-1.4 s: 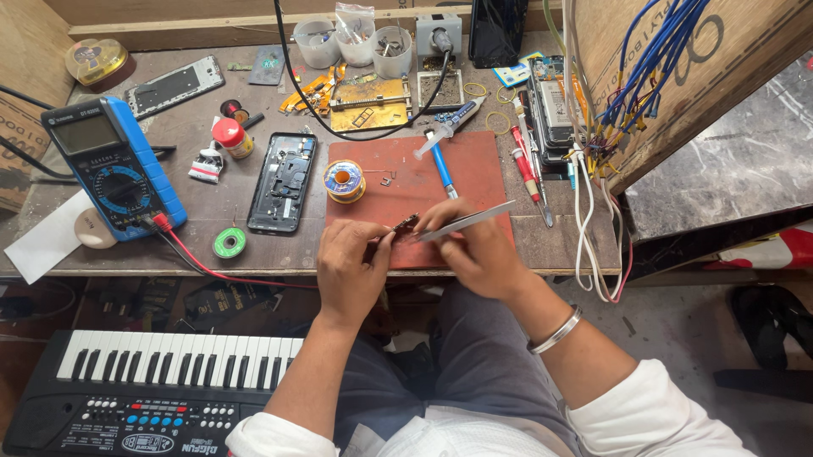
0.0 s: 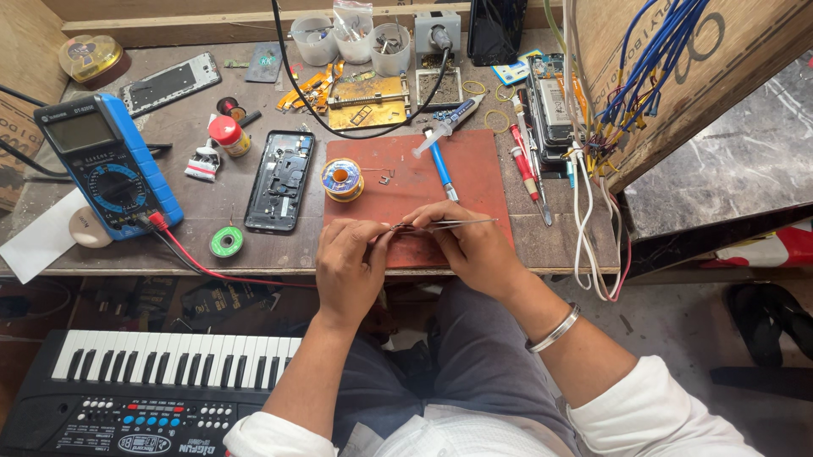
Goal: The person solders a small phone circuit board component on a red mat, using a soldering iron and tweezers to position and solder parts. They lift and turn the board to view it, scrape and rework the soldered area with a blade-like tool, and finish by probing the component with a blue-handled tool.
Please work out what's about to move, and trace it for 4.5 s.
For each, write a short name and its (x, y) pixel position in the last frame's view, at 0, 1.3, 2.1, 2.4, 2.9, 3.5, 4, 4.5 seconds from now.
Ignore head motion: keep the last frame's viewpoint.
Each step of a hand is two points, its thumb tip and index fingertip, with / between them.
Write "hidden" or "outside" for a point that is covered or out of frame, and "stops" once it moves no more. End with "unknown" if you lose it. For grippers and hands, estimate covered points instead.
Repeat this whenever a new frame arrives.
metal tweezers: (451, 222) (447, 254) (466, 230) (487, 223) (466, 226) (458, 229) (449, 238) (453, 231)
right hand: (435, 231)/(420, 222) (427, 255)/(420, 238) (445, 238)/(436, 221) (459, 228)/(457, 216) (446, 238)/(435, 223) (440, 236)/(425, 224) stops

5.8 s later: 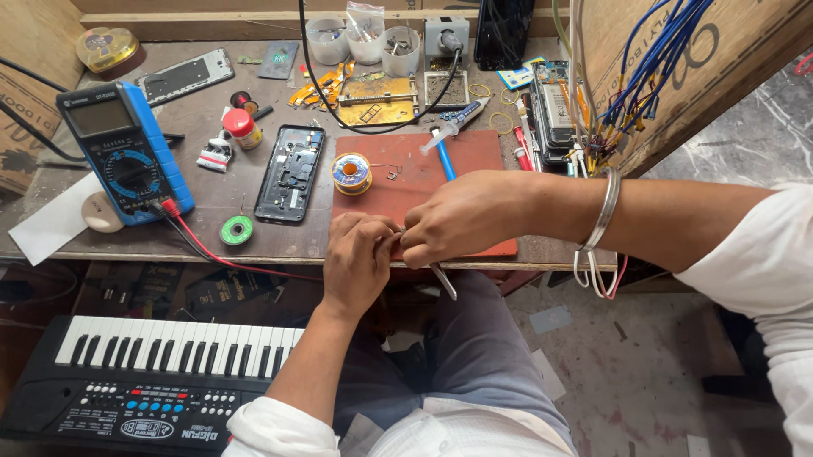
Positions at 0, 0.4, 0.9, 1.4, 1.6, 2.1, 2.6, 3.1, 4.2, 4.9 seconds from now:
metal tweezers: (440, 274) (453, 194) (503, 183) (464, 210) (459, 214) (455, 221) (450, 231) (451, 245) (462, 232) (459, 239)
right hand: (436, 254)/(424, 249) (458, 214)/(435, 208) (475, 192)/(479, 182) (444, 216)/(435, 206) (442, 223)/(430, 214) (440, 227)/(425, 220) (438, 238)/(425, 223) (434, 247)/(428, 230) (447, 234)/(433, 222) (446, 239)/(430, 227)

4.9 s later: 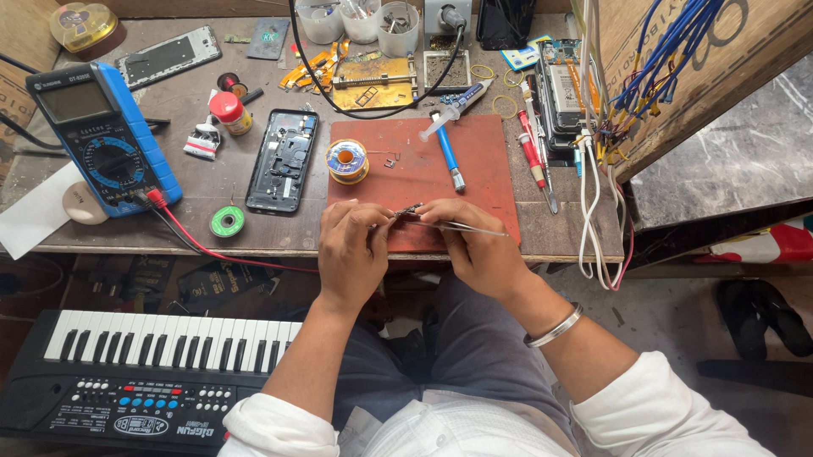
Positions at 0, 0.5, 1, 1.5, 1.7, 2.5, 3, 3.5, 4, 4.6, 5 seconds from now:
metal tweezers: (459, 227) (456, 229) (459, 211) (456, 202) (456, 196) (509, 176) (481, 197) (480, 207) (477, 210) (471, 216) (476, 211)
right hand: (445, 227)/(429, 215) (445, 231)/(424, 220) (444, 217)/(425, 209) (443, 213)/(426, 203) (441, 208)/(428, 198) (487, 189)/(486, 178) (455, 206)/(458, 195) (442, 216)/(455, 206) (440, 217)/(451, 210) stops

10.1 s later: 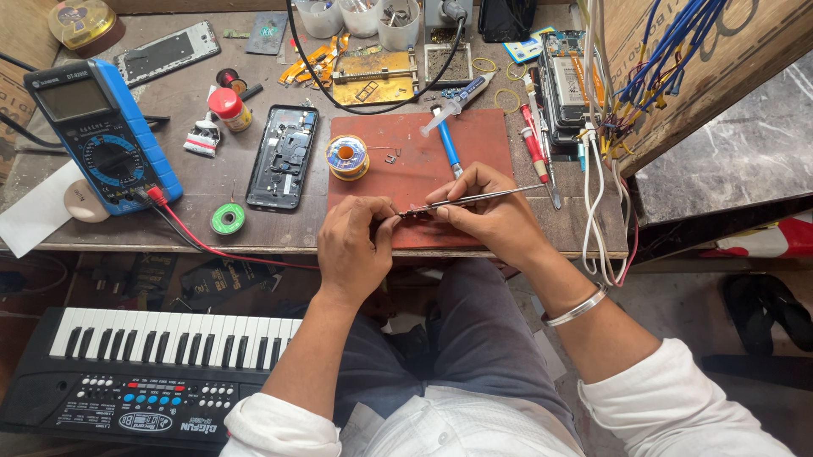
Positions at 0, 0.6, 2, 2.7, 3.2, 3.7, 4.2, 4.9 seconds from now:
metal tweezers: (481, 197) (481, 196) (481, 192) (480, 198) (478, 198) (477, 194) (497, 180) (536, 175)
right hand: (443, 210)/(457, 198) (442, 211)/(454, 199) (445, 202)/(462, 196) (441, 212)/(457, 200) (439, 212)/(453, 201) (441, 203)/(457, 197) (465, 184)/(470, 175) (525, 160)/(499, 155)

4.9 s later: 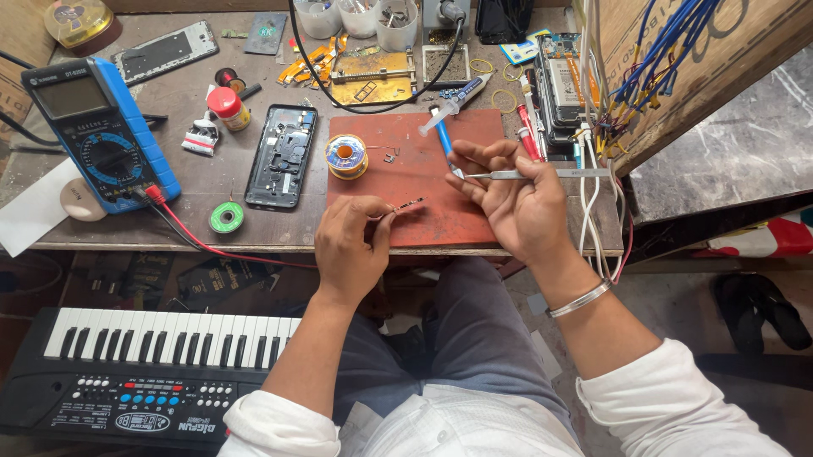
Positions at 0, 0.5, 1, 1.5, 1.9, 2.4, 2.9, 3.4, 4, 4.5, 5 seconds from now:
metal tweezers: (533, 174) (509, 143) (494, 162) stops
blue-handled blade tool: (446, 142) (446, 142) (446, 142) (452, 151) (447, 165) (431, 195) (446, 166) (453, 219) (457, 234) stops
right hand: (522, 161)/(496, 155) (513, 164)/(518, 137) (465, 176)/(475, 156) (455, 178)/(466, 149) (467, 174)/(463, 142) (450, 208)/(450, 171) (440, 190)/(437, 150) (430, 217)/(430, 201) (436, 232)/(438, 216) stops

